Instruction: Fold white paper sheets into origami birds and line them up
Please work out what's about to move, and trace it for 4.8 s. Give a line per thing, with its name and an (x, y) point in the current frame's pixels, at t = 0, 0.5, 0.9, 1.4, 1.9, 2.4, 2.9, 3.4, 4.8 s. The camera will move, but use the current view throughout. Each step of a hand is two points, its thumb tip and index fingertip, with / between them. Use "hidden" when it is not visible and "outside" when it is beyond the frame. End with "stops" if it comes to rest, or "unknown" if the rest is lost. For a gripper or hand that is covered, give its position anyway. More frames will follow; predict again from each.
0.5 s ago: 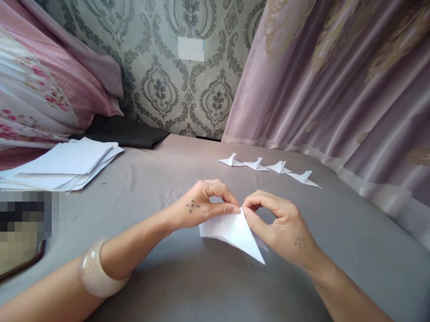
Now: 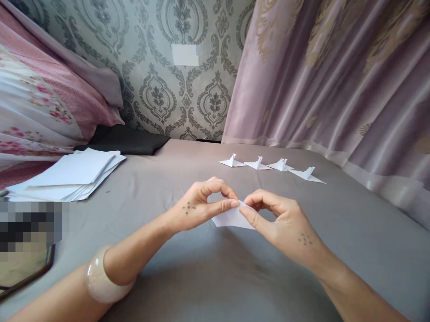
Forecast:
partly folded white paper sheet: (233, 217) (238, 196) (234, 201) (241, 207) (234, 216) (233, 210) (234, 206) (264, 229) (264, 215)
left hand: (238, 205)/(237, 206) (226, 183)/(225, 184) (226, 185)/(224, 187) (233, 194)/(234, 198) (237, 193)/(232, 198) (233, 186)/(226, 191) (230, 182)/(224, 189) (251, 209)/(252, 210) (253, 209)/(251, 213)
right hand: (243, 209)/(245, 215) (258, 201)/(263, 195) (257, 200)/(256, 193) (255, 201)/(248, 208) (255, 209)/(243, 212) (263, 207)/(256, 207) (257, 205)/(256, 195) (262, 205)/(269, 182) (266, 194)/(267, 200)

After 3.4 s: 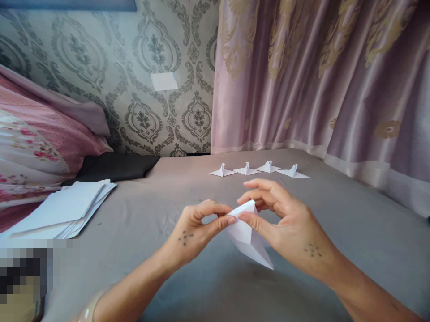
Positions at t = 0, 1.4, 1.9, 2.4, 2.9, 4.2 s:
partly folded white paper sheet: (247, 234) (246, 221) (243, 217) (246, 224) (257, 237) (223, 210)
left hand: (235, 217)/(237, 218) (237, 217)/(237, 220) (236, 217)/(237, 222) (235, 218)/(233, 229) (235, 215)/(227, 228) (210, 200)/(220, 204)
right hand: (242, 212)/(246, 189) (244, 201)/(247, 206) (244, 205)/(249, 210) (238, 204)/(241, 217) (243, 194)/(243, 201) (245, 212)/(249, 221)

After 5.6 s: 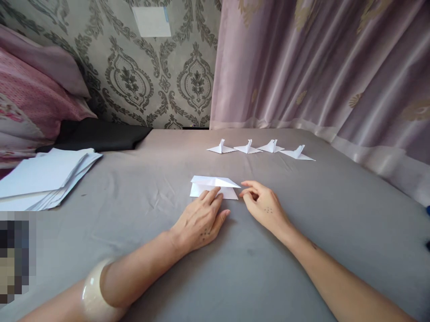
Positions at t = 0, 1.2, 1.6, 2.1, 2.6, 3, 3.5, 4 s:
partly folded white paper sheet: (214, 187) (215, 175) (216, 176) (214, 188) stops
left hand: (228, 212)/(225, 201) (235, 202)/(231, 193) (221, 198)/(223, 194) (232, 202)/(231, 207) (233, 205)/(237, 201) (232, 204)/(238, 200) (241, 217)/(236, 204) (227, 210)/(226, 218)
right hand: (247, 194)/(240, 185) (236, 196)/(236, 188) (243, 192)/(236, 195) (249, 200)/(242, 201) (251, 202)/(241, 199) (253, 204)/(239, 203) (260, 211)/(243, 205) (256, 209)/(244, 207)

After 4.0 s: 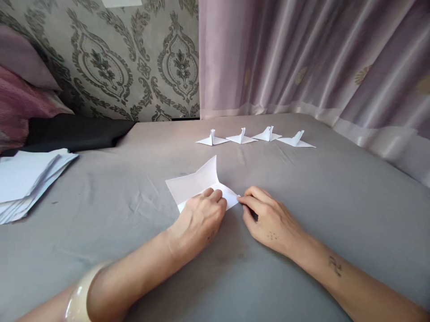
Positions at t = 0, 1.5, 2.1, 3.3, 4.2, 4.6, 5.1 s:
partly folded white paper sheet: (202, 185) (202, 182) (201, 182) (202, 182) (203, 183) (207, 183) (211, 186)
left hand: (216, 210)/(216, 218) (227, 196)/(219, 203) (228, 197)/(219, 204) (218, 202)/(213, 206) (202, 192)/(191, 203) (202, 193)/(198, 199) (210, 196)/(209, 197)
right hand: (249, 207)/(236, 204) (241, 199)/(241, 206) (250, 207)/(234, 204) (238, 214)/(228, 210) (226, 222)/(222, 202) (222, 223)/(219, 200) (221, 225)/(215, 203)

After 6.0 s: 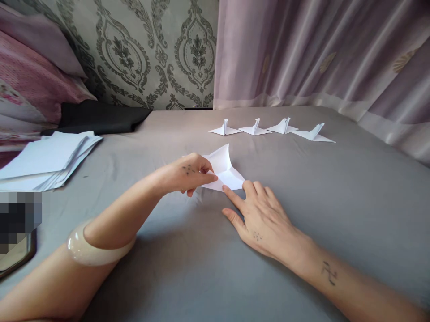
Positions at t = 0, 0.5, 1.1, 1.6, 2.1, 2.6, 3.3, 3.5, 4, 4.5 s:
partly folded white paper sheet: (222, 170) (224, 170) (229, 172) (228, 162) stops
left hand: (219, 180)/(211, 185) (218, 177)/(217, 183) (230, 167)/(236, 175) (239, 174)/(248, 182) (245, 180)/(254, 184) (222, 168)/(228, 168) (222, 186)/(224, 189) (225, 187)/(224, 189) (230, 188)/(221, 191) (229, 186)/(220, 191)
right hand: (227, 209)/(225, 188) (228, 210)/(229, 187) (228, 209)/(231, 185) (230, 210)/(233, 191) (246, 185)/(244, 194) (246, 179)/(242, 187) (246, 182)/(244, 190) (246, 184)/(245, 191) (250, 181)/(247, 178) (250, 185)/(242, 186)

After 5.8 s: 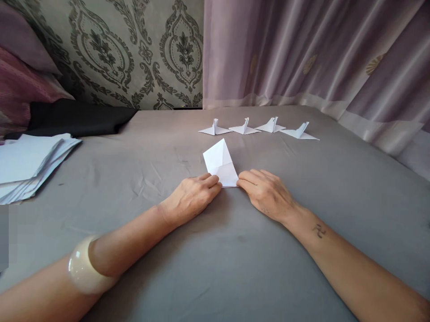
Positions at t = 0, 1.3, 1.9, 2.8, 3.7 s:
partly folded white paper sheet: (221, 165) (218, 166) (216, 165) (224, 173) (203, 180)
left hand: (215, 189)/(214, 192) (209, 191)/(201, 197) (192, 160)/(195, 162) (223, 160)/(222, 163) (206, 208)/(213, 211)
right hand: (249, 181)/(241, 190) (232, 199)/(222, 186) (213, 205)/(212, 186) (239, 199)/(238, 198) (252, 195)/(241, 192)

